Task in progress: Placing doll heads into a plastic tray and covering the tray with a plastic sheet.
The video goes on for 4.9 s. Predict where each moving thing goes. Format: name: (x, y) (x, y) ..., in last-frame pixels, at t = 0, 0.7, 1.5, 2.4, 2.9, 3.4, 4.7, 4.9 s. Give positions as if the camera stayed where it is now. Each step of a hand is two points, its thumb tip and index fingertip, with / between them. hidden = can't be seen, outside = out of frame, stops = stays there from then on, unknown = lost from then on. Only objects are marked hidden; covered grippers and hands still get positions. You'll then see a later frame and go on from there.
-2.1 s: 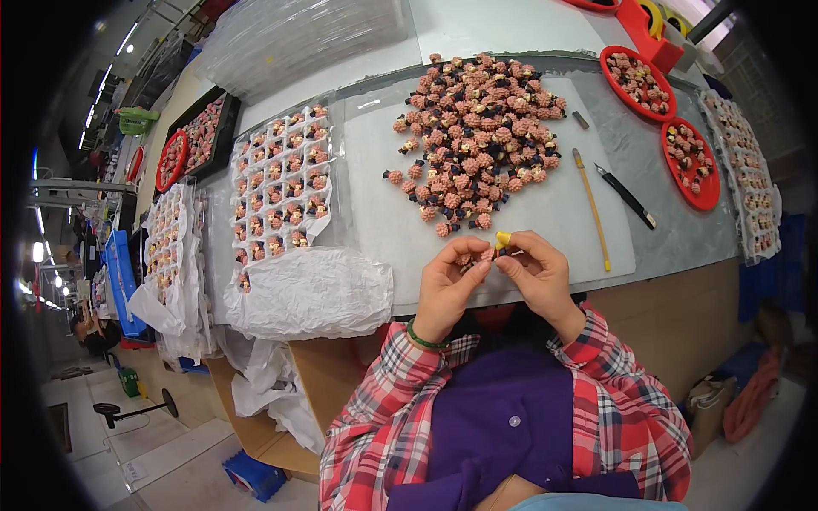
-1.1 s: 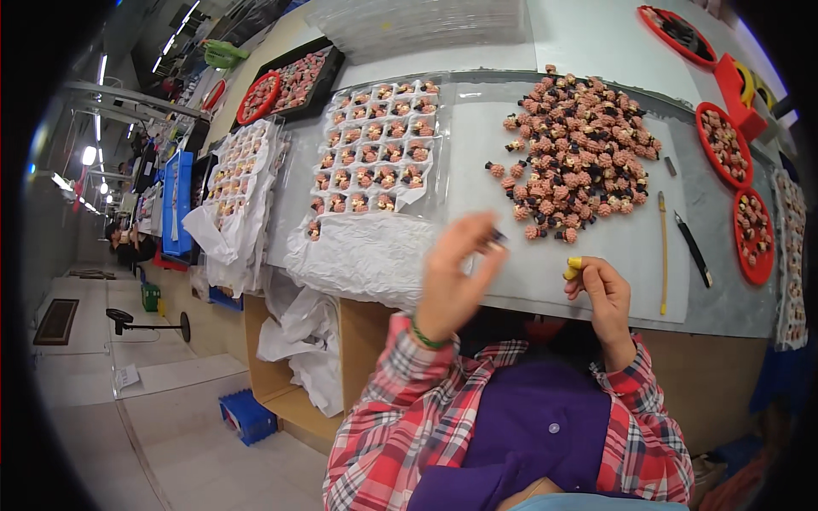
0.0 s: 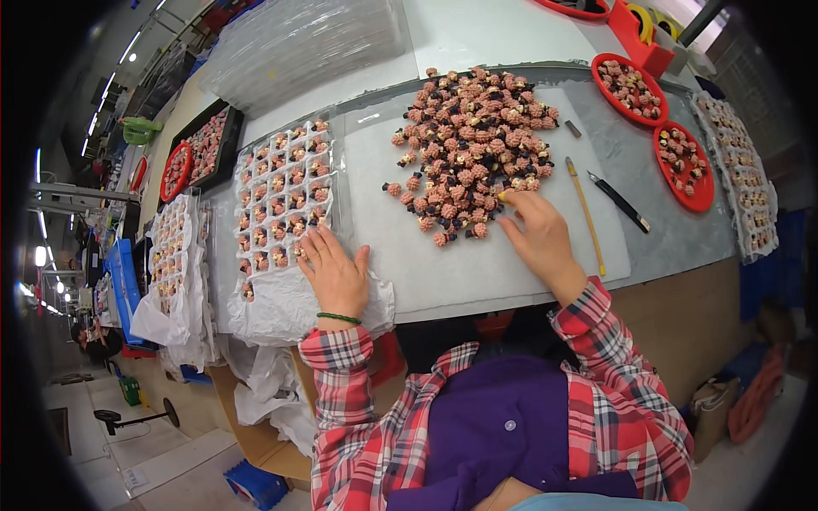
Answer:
small pink and black doll head: (498, 201) (495, 201) (479, 258) (456, 280) (464, 280) hidden hidden hidden
small pink and black doll head: hidden hidden hidden hidden (484, 228) (497, 236) (485, 282) (475, 281)
left hand: (361, 248)/(320, 228) (479, 281)/(483, 267) (469, 263)/(472, 246) (450, 255)/(468, 248) (463, 254)/(475, 248) (458, 257)/(468, 252) (474, 271)/(477, 247) (479, 293)/(477, 256)
right hand: (507, 217)/(508, 196) (501, 214)/(505, 190) (489, 272)/(490, 243) (487, 242)/(486, 228) (493, 236)/(495, 217) (506, 259)/(492, 243) (484, 278)/(485, 267) (487, 274)/(484, 263)

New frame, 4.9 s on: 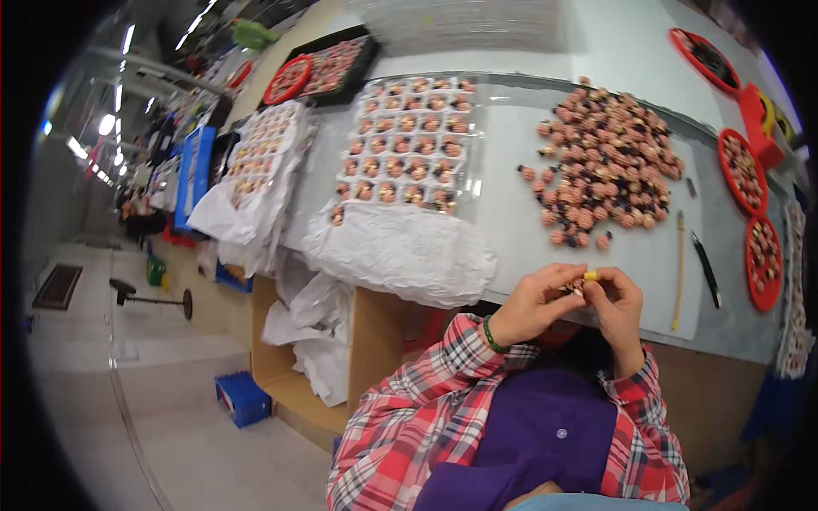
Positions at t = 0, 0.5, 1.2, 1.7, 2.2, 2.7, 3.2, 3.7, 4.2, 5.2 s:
small pink and black doll head: (574, 287) (349, 223) hidden hidden hidden hidden hidden hidden hidden hidden
left hand: (576, 300)/(585, 266) (351, 223)/(344, 202) (373, 224)/(355, 202) (564, 267)/(543, 217) (564, 202)/(527, 163) (574, 184)/(552, 154) (573, 188)/(554, 161) (582, 211)/(559, 176) (570, 197)/(558, 159) (600, 259)/(610, 243)
right hand: (586, 286)/(586, 275) (586, 279)/(581, 271) (606, 255)/(613, 235) (591, 248)/(596, 236) (594, 246)/(602, 231) (593, 244)/(602, 228) (596, 240)/(608, 227) (597, 242)/(604, 231) (595, 245)/(603, 231) (605, 253)/(612, 233)

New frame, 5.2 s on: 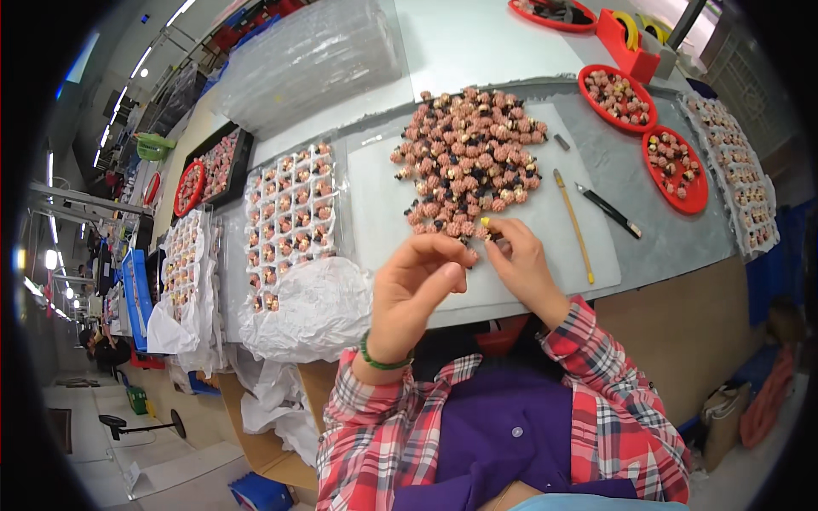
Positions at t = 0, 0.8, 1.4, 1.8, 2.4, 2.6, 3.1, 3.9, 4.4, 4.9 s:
small pink and black doll head: hidden (452, 262) (466, 288) (460, 273) hidden hidden hidden hidden hidden hidden
small pink and black doll head: hidden (485, 227) (467, 263) (471, 264) (460, 279) (405, 295) hidden hidden (281, 288) (281, 288)
small pink and black doll head: hidden hidden hidden hidden hidden (470, 257) (470, 257) (470, 257) (474, 273) (474, 268)
left hand: (447, 261)/(452, 242) (439, 261)/(457, 247) (462, 259)/(480, 262) (471, 271)/(475, 255) (486, 294)/(482, 255) (444, 302)/(438, 267) (295, 290)/(282, 276) (326, 284)/(298, 266) (466, 272)/(468, 261) (435, 271)/(447, 254)
right hand: (490, 245)/(490, 224) (494, 235)/(495, 213) (485, 276)/(485, 252) (489, 284)/(492, 252) (489, 278)/(488, 268) (492, 267)/(482, 266) (494, 264)/(485, 270) (474, 267)/(483, 236) (478, 287)/(473, 250) (485, 278)/(482, 249)

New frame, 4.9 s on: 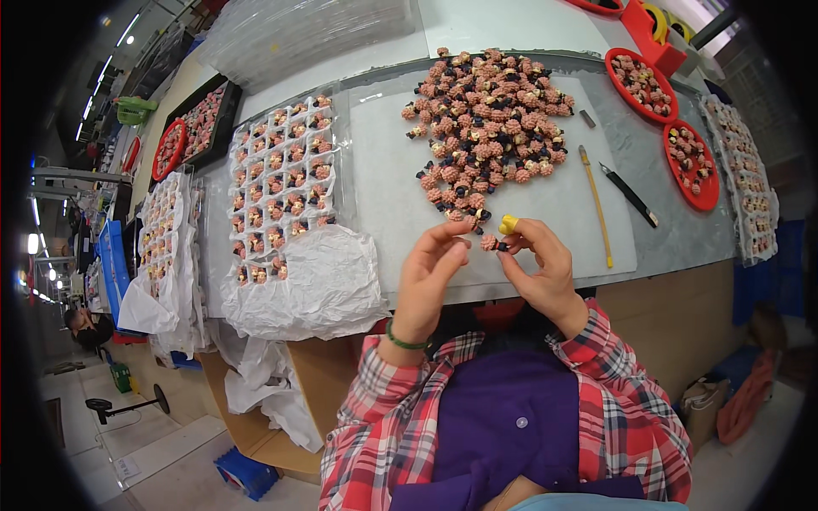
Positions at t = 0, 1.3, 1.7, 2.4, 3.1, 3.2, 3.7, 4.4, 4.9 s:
small pink and black doll head: (493, 244) (496, 243) (498, 242) (503, 242) (502, 239) (502, 239) (499, 242) (459, 267) (473, 255)
small pink and black doll head: hidden hidden hidden hidden hidden hidden hidden (484, 206) (495, 253)
left hand: (456, 246)/(467, 227) outside outside outside/(549, 501) outside outside/(625, 498) (486, 247)/(483, 227) (454, 243)/(469, 240) (487, 250)/(494, 236)
right hand: (504, 256)/(506, 224) (502, 255)/(508, 223) (506, 252)/(514, 221) (509, 253)/(517, 223) (508, 250)/(514, 217) (508, 251)/(516, 217) (505, 253)/(509, 222) (492, 224)/(493, 207) (503, 263)/(506, 236)

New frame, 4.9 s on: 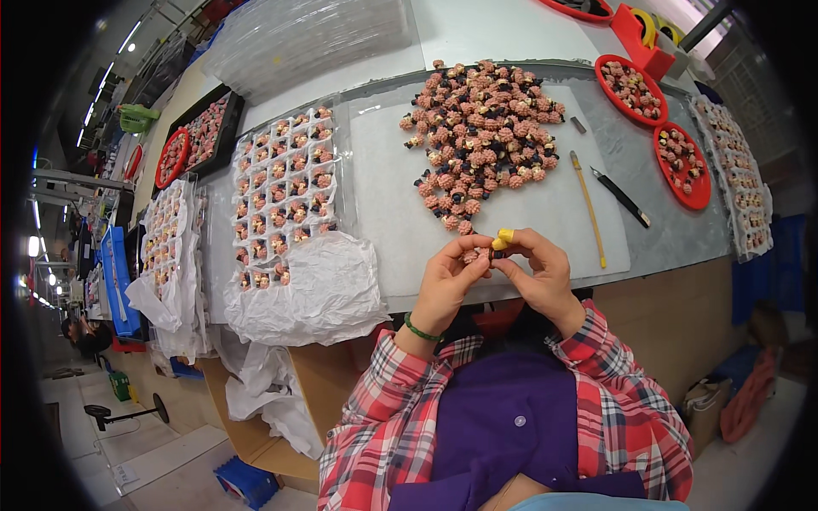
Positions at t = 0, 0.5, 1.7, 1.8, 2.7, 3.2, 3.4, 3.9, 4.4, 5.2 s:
small pink and black doll head: (488, 254) (485, 255) hidden hidden (303, 271) stops
small pink and black doll head: hidden (464, 227) (464, 227) (467, 229) (471, 255) (451, 269) (452, 268) (455, 264) hidden hidden
small pink and black doll head: hidden hidden hidden hidden (471, 209) (479, 220) (481, 230) (484, 255) (478, 258) hidden
left hand: (481, 253)/(489, 240) (473, 254)/(475, 232) (330, 270)/(300, 253) (328, 262)/(299, 243) (467, 260)/(470, 240) (448, 246)/(459, 238) (468, 245)/(479, 239) (477, 264)/(481, 241) (480, 268)/(481, 239) (346, 263)/(325, 243)
right hand: (498, 265)/(500, 239) (496, 270)/(499, 257) (484, 238)/(489, 213) (479, 239)/(482, 217) (482, 272)/(485, 251) (480, 226)/(486, 205) (478, 259)/(481, 237) (496, 267)/(495, 242) (488, 266)/(489, 250) (493, 256)/(487, 253)

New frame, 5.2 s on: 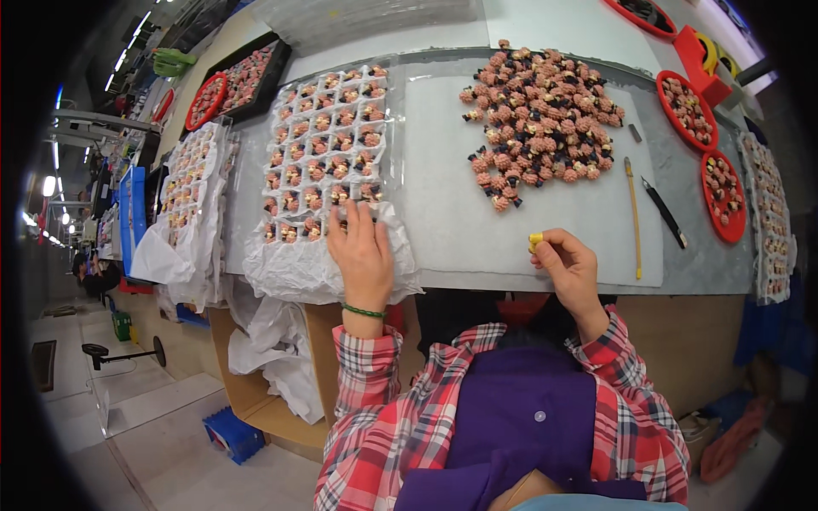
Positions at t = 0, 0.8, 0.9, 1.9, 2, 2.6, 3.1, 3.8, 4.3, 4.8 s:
small pink and black doll head: (504, 203) (525, 193) (527, 196) (506, 247) (513, 255) (512, 238) hidden hidden hidden hidden
small pink and black doll head: hidden hidden hidden (553, 212) (547, 238) (557, 247) (517, 261) hidden hidden (269, 261)
small pink and black doll head: hidden hidden hidden (500, 204) (500, 204) (500, 204) (500, 204) (500, 204) (499, 202) (528, 240)
left hand: (383, 230)/(364, 206) (511, 246)/(509, 222) (514, 242)/(512, 218) (510, 220)/(524, 217) (518, 227)/(530, 224) (524, 241)/(527, 219) (523, 268)/(523, 229) (284, 256)/(262, 249) (312, 237)/(291, 222) (507, 236)/(528, 234)
right hand: (539, 248)/(532, 244) (533, 202)/(538, 185) (535, 206)/(540, 189) (548, 218)/(551, 196) (544, 243)/(546, 219) (549, 256)/(555, 237) (537, 250)/(534, 240) (540, 237)/(536, 228) (507, 212)/(512, 189) (524, 249)/(530, 223)

